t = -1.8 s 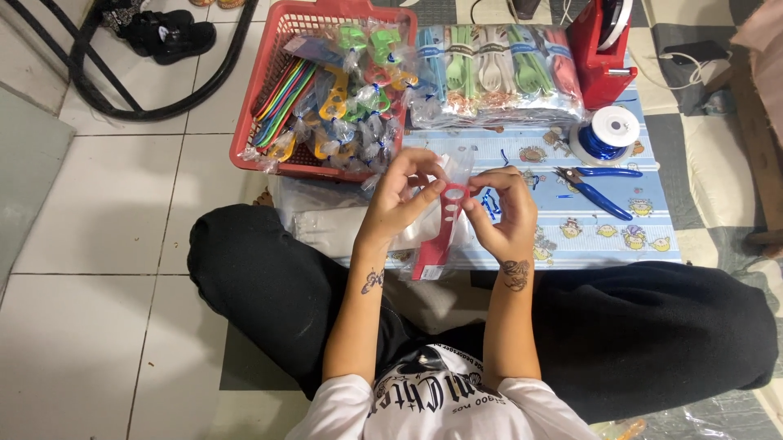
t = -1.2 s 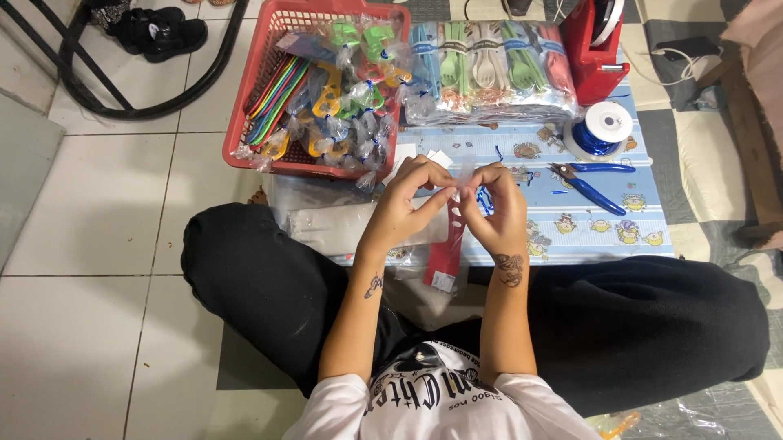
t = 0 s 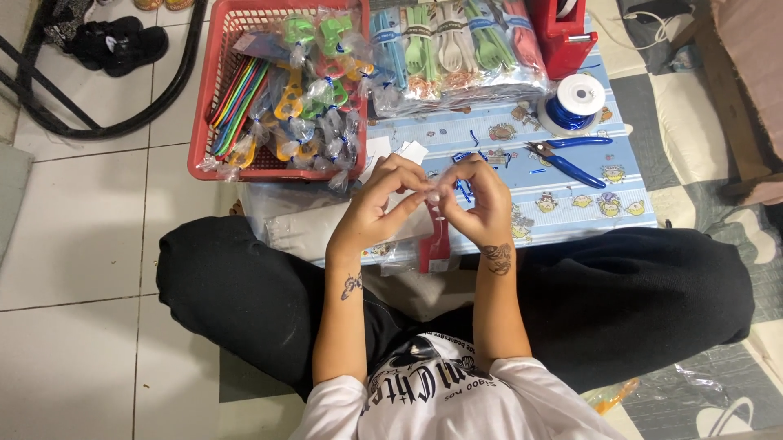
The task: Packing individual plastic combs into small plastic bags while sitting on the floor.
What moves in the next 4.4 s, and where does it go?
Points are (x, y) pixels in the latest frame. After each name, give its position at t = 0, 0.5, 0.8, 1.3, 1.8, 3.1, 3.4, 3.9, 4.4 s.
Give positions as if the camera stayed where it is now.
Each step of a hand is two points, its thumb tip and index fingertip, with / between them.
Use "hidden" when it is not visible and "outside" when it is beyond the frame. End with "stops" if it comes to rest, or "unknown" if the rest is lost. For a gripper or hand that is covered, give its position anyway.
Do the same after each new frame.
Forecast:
red comb in clear plastic bag: (436, 229) (427, 231) (421, 229) (402, 237) (394, 245) (395, 242) (393, 236) (394, 233) (397, 240)
left hand: (426, 194)/(426, 194) (417, 187)/(408, 192) (426, 192)/(419, 188) (420, 188)/(416, 194) (424, 204)/(419, 207) (424, 201)/(419, 206) (413, 191)/(407, 199) (422, 193)/(418, 199) (428, 207)/(421, 215)
right hand: (441, 185)/(444, 186) (427, 185)/(430, 187) (433, 174)/(436, 176) (426, 182)/(436, 186) (436, 197)/(429, 174) (438, 189)/(435, 192) (434, 195)/(438, 183) (430, 200)/(428, 189) (433, 207)/(433, 203)

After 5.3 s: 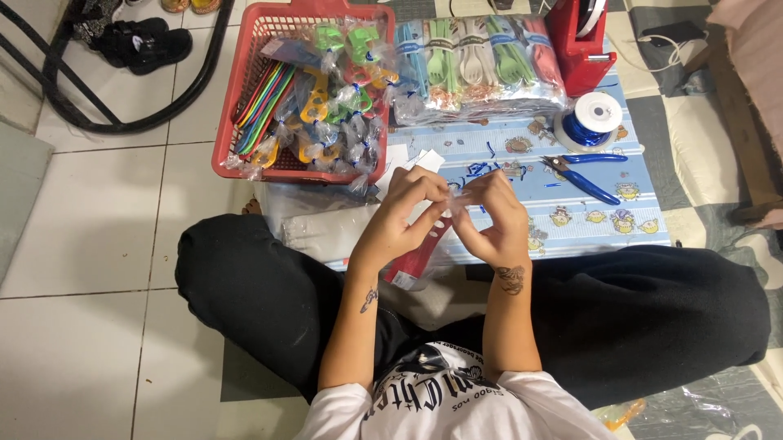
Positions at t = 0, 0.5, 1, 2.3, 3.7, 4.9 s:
red comb in clear plastic bag: (423, 244) (447, 272) (422, 258) (433, 240) stops
left hand: (445, 203)/(442, 208) (468, 236)/(468, 244) (441, 232)/(428, 236) (447, 210)/(433, 213) (449, 209)/(441, 210) (449, 216)/(442, 220)
right hand: (455, 201)/(455, 205) (488, 235)/(492, 236) (558, 216)/(547, 200) (518, 146)/(499, 138) (522, 160)/(498, 152) (515, 162)/(507, 150)

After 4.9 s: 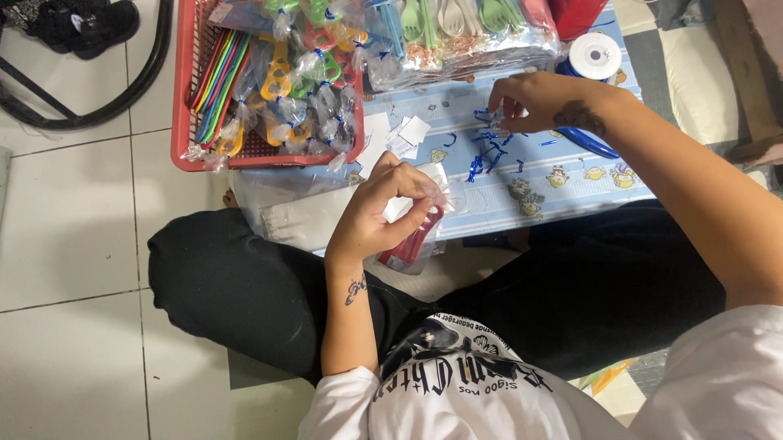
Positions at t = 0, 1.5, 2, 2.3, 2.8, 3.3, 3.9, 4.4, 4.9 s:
red comb in clear plastic bag: (417, 233) (420, 233) (392, 245) (390, 256) (410, 234) (404, 243) (402, 233) (393, 226) (390, 229)
blue twist tie: (495, 125) (491, 128) (470, 175) (448, 225) (440, 201) (438, 210) (426, 207) (421, 191) (418, 195)
left hand: (433, 205)/(426, 210) (435, 198)/(421, 203) (401, 201)/(401, 197) (394, 214)/(399, 212) (422, 195)/(426, 197) (423, 201)/(424, 202) (428, 209)/(428, 203) (418, 198)/(417, 193) (419, 205)/(418, 191)
right hand: (503, 127)/(494, 114) (508, 134)/(509, 123) (516, 244)/(512, 238) (459, 222)/(463, 214) (444, 205)/(446, 205) (448, 220)/(448, 218) (439, 217)/(430, 201) (422, 197)/(429, 192) (433, 196)/(433, 196)

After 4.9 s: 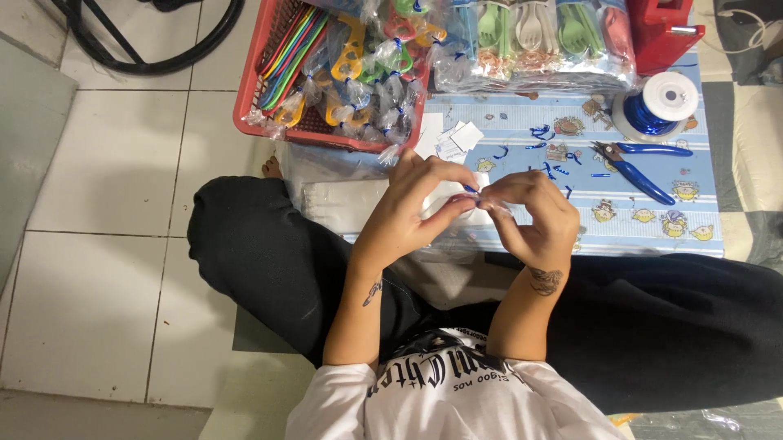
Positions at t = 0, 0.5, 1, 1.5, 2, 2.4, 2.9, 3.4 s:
red comb in clear plastic bag: (437, 220) (438, 223) (433, 229) (381, 232) (431, 236) (445, 270) (447, 236) (413, 238)
blue twist tie: (472, 192) (478, 195) (481, 206) (485, 195) (472, 204) (515, 229) (524, 219) (517, 228)
left hand: (472, 202)/(475, 187) (468, 204)/(483, 197) (474, 212)/(482, 210) (455, 200)/(472, 206) (464, 212)/(464, 212) (507, 238)/(504, 236) (517, 232)/(510, 228) (496, 228)/(496, 234)
right hand: (486, 196)/(486, 196) (488, 203)/(490, 199) (487, 207)/(491, 206) (487, 193)/(484, 195) (480, 203)/(478, 204) (536, 248)/(532, 228) (545, 228)/(530, 215) (534, 242)/(522, 231)

